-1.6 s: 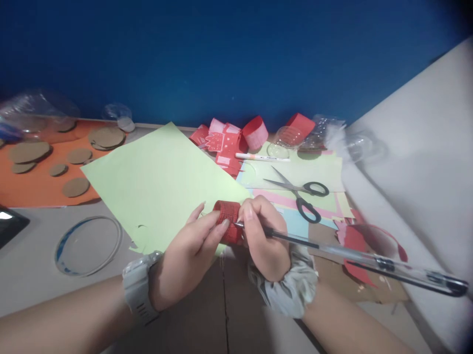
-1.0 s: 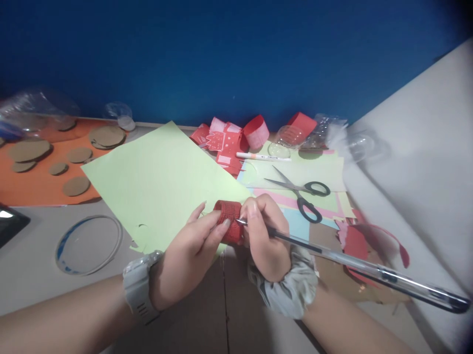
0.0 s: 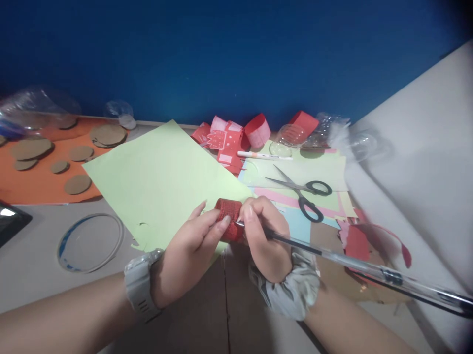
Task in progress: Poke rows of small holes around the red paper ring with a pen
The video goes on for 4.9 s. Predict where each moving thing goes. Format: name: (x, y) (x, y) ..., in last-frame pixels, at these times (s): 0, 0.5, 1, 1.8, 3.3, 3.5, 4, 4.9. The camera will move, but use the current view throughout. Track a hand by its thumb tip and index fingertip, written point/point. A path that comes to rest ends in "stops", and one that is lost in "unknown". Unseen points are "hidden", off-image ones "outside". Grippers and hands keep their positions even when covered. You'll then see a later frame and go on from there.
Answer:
clear pen with black cap: (353, 265) (350, 263) (352, 267) (353, 260) (345, 257) (345, 248) (347, 260) (351, 259)

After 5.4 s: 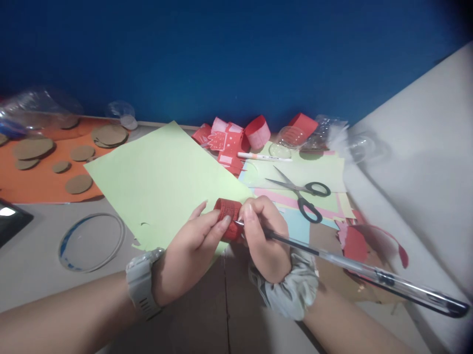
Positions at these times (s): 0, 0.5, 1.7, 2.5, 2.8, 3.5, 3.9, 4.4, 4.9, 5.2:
clear pen with black cap: (347, 265) (351, 264) (334, 243) (335, 239) (336, 242) (337, 243) (349, 260) (337, 243) (334, 233) (335, 234)
left hand: (228, 219)/(239, 233) (227, 217)/(236, 236) (231, 221)/(247, 229) (229, 219)/(247, 235) (229, 218)/(245, 241) (229, 219)/(235, 242) (227, 213)/(240, 226) (232, 219)/(250, 225) stops

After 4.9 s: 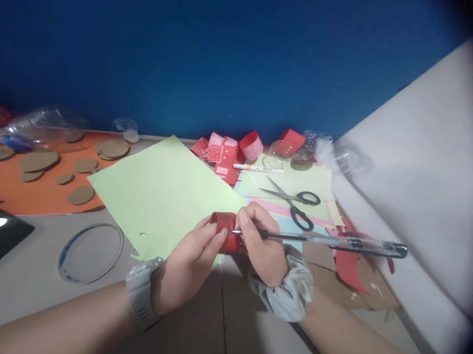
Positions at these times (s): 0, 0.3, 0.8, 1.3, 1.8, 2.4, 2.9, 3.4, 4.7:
clear pen with black cap: (319, 240) (320, 241) (319, 239) (322, 241) (324, 243) (325, 248) (322, 242) (333, 256) (334, 257)
left hand: (229, 228)/(247, 232) (228, 228)/(246, 232) (229, 228)/(248, 239) (229, 228)/(247, 237) (229, 229)/(245, 243) (229, 229)/(246, 240) (230, 227)/(243, 240) (229, 226)/(237, 249) (228, 226)/(231, 248)

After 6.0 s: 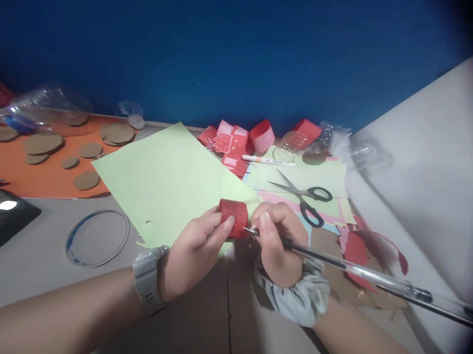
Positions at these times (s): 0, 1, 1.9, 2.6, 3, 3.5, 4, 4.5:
clear pen with black cap: (357, 271) (355, 262) (353, 262) (347, 263) (347, 261) (358, 287) (356, 271) (354, 264)
left hand: (237, 217)/(237, 239) (237, 217)/(230, 243) (236, 217)/(225, 242) (236, 217)/(227, 243) (236, 216)/(227, 242) (236, 217)/(230, 241) (237, 215)/(235, 241) (236, 216)/(234, 240)
right hand: (259, 215)/(260, 234) (246, 212)/(253, 230) (241, 215)/(251, 235) (241, 217)/(251, 237) (240, 218)/(253, 239) (250, 224)/(255, 243) (245, 218)/(251, 235) (242, 217)/(250, 235)

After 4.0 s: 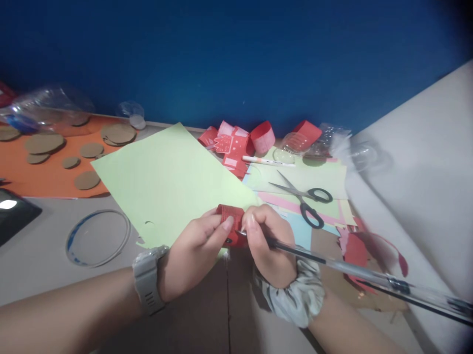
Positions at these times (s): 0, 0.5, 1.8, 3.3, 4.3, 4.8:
red paper ring with pen markings and green trim: (233, 221) (233, 222) (232, 223) (231, 207) (228, 206) (223, 207)
clear pen with black cap: (357, 272) (355, 266) (355, 265) (295, 269) (289, 278) (314, 276)
left hand: (237, 215)/(235, 241) (236, 216)/(234, 241) (235, 216)/(234, 240) (234, 219)/(238, 223) (233, 219)/(237, 216) (230, 213)/(233, 218)
right hand: (245, 219)/(252, 236) (243, 217)/(250, 236) (241, 217)/(252, 238) (245, 206)/(242, 212) (245, 208)/(240, 213) (265, 212)/(260, 212)

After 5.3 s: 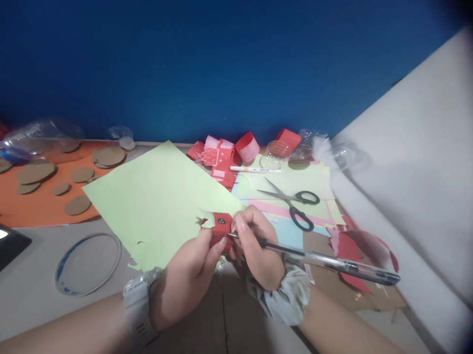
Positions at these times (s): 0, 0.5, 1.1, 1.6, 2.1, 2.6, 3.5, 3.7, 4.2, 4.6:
clear pen with black cap: (312, 258) (317, 262) (316, 257) (318, 259) (319, 256) (331, 283) (316, 256) (311, 246) (307, 240) (309, 242)
left hand: (221, 240)/(217, 255) (221, 239)/(220, 255) (221, 240)/(221, 256) (221, 240)/(222, 255) (221, 241)/(219, 256) (229, 247)/(225, 251) stops
right hand: (237, 217)/(237, 235) (236, 218)/(234, 234) (235, 217)/(235, 234) (234, 218)/(235, 236) (231, 222)/(235, 239) (248, 223)/(245, 242) (234, 216)/(235, 232) stops

